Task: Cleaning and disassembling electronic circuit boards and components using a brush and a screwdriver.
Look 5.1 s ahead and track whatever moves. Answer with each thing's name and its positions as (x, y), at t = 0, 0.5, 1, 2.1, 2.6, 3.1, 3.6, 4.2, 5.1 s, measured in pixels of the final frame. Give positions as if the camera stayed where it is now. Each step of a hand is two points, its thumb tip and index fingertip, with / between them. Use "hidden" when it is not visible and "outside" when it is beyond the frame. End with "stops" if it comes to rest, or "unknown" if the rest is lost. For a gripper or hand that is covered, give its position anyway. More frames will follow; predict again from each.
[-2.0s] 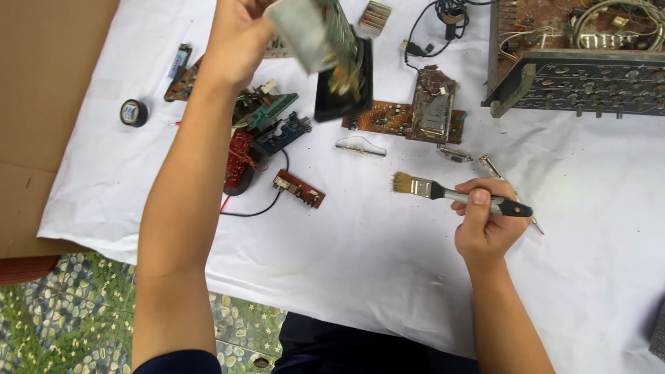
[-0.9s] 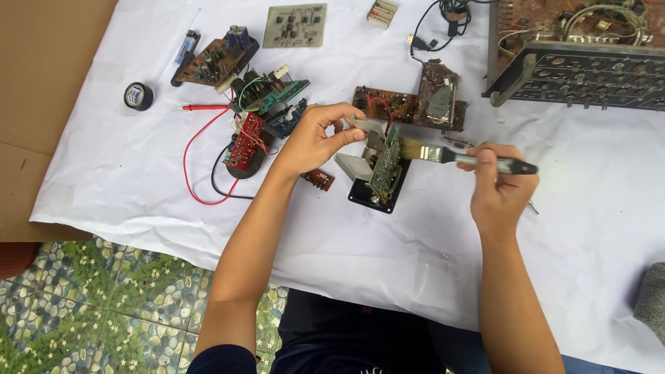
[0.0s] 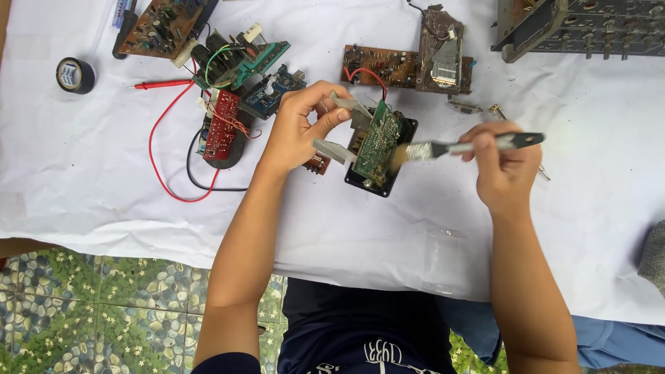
circuit board module with metal heatsink and black base: (372, 145) (377, 142) (367, 128) (364, 121) (384, 134) (398, 141) (407, 129) (422, 131) (429, 137)
paintbrush with black and silver handle: (462, 148) (477, 136) (514, 101) (468, 139) (516, 125) (465, 170) stops
clear-handled tester screwdriver: (502, 115) (502, 115) (502, 115) (502, 115) (502, 115) (502, 115) (550, 117) (501, 119) (509, 120)
left hand: (350, 110)/(349, 104) (345, 106)/(344, 100) (341, 104)/(344, 105) (331, 99)/(328, 97) (369, 129)/(358, 130) (381, 140)/(376, 151) (398, 112)/(371, 133) (414, 110)/(389, 131) (418, 117)/(398, 134)
right hand: (482, 132)/(469, 142) (502, 121)/(481, 128) (543, 116)/(526, 108) (474, 126)/(462, 139) (543, 101)/(516, 134) (490, 129)/(513, 109) (579, 117)/(628, 84) (507, 107)/(553, 101) (504, 104)/(560, 108)

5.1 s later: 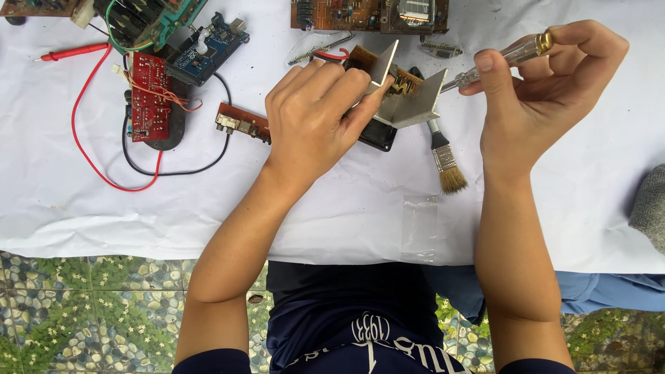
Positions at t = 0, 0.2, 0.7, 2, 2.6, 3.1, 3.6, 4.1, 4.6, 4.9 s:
circuit board module with metal heatsink and black base: (393, 99) (392, 98) (390, 97) (393, 96) (400, 98) (399, 90) (392, 87) stops
clear-handled tester screwdriver: (488, 69) (489, 75) (488, 79) hidden hidden hidden (490, 68) (520, 60) (523, 60) (526, 65)
left hand: (377, 73)/(353, 97) (381, 73)/(355, 98) (379, 75)/(353, 102) (391, 83)/(360, 103) (391, 81)/(358, 103) (395, 83)/(366, 95) (390, 82)/(362, 93) (384, 87)/(363, 94) (392, 90)/(363, 96) (390, 88)/(363, 96)
right hand: (485, 46)/(557, 45) (478, 55)/(549, 50) (481, 61)/(534, 51) (550, 21)/(503, 54) (565, 10)/(510, 51) (564, 52)/(511, 79) (537, 34)/(502, 58) (537, 40)/(511, 75) (534, 45)/(514, 75) (538, 49)/(523, 80)

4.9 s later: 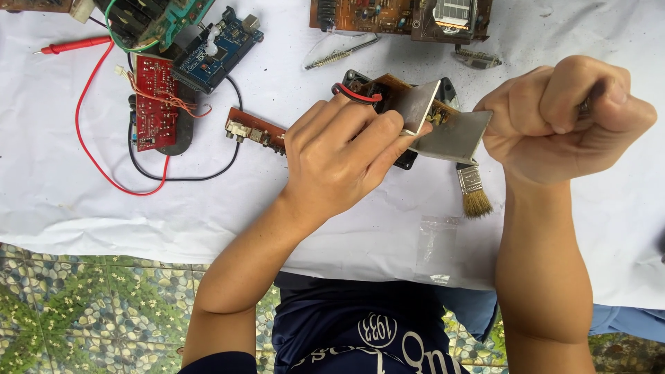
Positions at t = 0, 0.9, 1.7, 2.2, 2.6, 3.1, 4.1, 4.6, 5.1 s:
circuit board module with metal heatsink and black base: (424, 121) (417, 121) (419, 121) (421, 120) (420, 121) (426, 128) (412, 130) (414, 126) (419, 120)
clear-handled tester screwdriver: (584, 106) (581, 107) (575, 120) (576, 132) (589, 119) (567, 135) (522, 169) (599, 114) (505, 140)
left hand: (421, 127)/(389, 131) (417, 120)/(385, 124) (419, 117)/(379, 127) (422, 114)/(379, 127) (423, 117)/(377, 130) (427, 125)/(388, 131) (422, 128)/(370, 138) (421, 139)/(401, 44) (426, 137)/(413, 72)
right hand: (603, 90)/(576, 119) (621, 58)/(573, 128) (644, 85)/(558, 131) (606, 86)/(555, 148) (611, 75)/(573, 132) (631, 82)/(570, 141) (585, 153)/(509, 162) outside/(586, 126) outside/(583, 151)

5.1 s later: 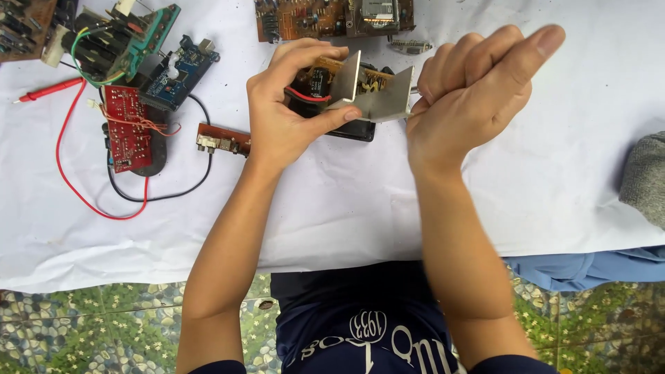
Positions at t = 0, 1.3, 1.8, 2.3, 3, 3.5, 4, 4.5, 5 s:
circuit board module with metal heatsink and black base: (353, 93) (356, 90) (357, 91) (359, 93) (351, 92) (357, 75) (354, 70) (373, 79) (371, 73)
clear-handled tester screwdriver: (415, 90) hidden (425, 76) (449, 61) (427, 59) (430, 63) (466, 38) (432, 63) (427, 65)
left hand: (362, 107)/(339, 53) (356, 98)/(337, 55) (355, 98)/(338, 56) (359, 100)/(339, 59) (350, 95)/(330, 55) (345, 76)/(320, 18) (350, 69)/(313, 16) (374, 61)/(346, 46) (377, 56)/(343, 36)
right hand: (552, 45)/(480, 90) (475, 40)/(487, 80) (423, 81)/(460, 78) (427, 77)/(491, 74) (431, 38)/(445, 51) outside/(503, 26) outside/(488, 29) outside/(493, 39) (500, 2)/(481, 39)

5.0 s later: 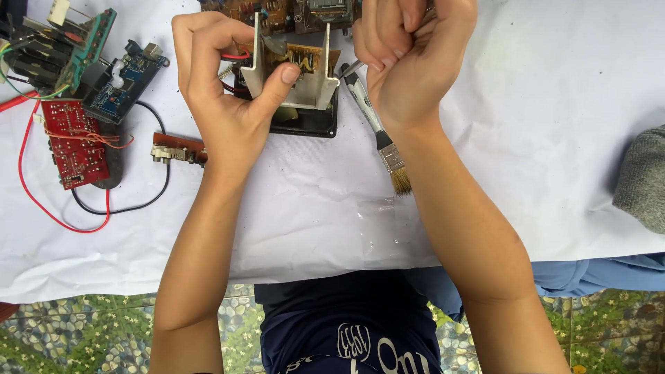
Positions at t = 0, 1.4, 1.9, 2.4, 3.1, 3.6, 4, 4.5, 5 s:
circuit board module with metal heatsink and black base: (291, 79) (263, 71) (267, 74) (271, 77) (272, 82) (265, 93) (263, 90) (266, 99) (264, 91)
clear-handled tester screwdriver: (354, 66) hidden hidden hidden (324, 73) (324, 86) (326, 86) (334, 81) (342, 75)
left hand: (291, 61)/(255, 38) (252, 38)/(212, 51) unknown
right hand: outside/(414, 33) outside outside/(408, 6) outside/(409, 6) outside/(386, 30) outside/(395, 40) outside/(374, 28) outside/(385, 52) outside/(376, 49)

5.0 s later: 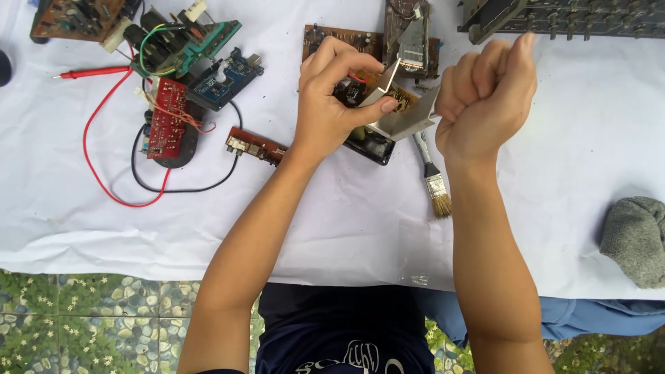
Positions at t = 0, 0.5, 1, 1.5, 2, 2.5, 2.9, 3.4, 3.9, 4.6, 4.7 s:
clear-handled tester screwdriver: (462, 110) (474, 106) (444, 107) (439, 108) (473, 104) (473, 95) (472, 89) (471, 82) (468, 88) (463, 97) (440, 115)
right hand: (527, 42)/(493, 98) (513, 53)/(487, 101) (508, 27)/(506, 67) (517, 32)/(490, 67) (508, 51)/(484, 99) (497, 40)/(497, 79) (489, 28)/(497, 69) (499, 22)/(487, 63) (490, 29)/(491, 66) (510, 26)/(494, 78) (518, 32)/(496, 89)

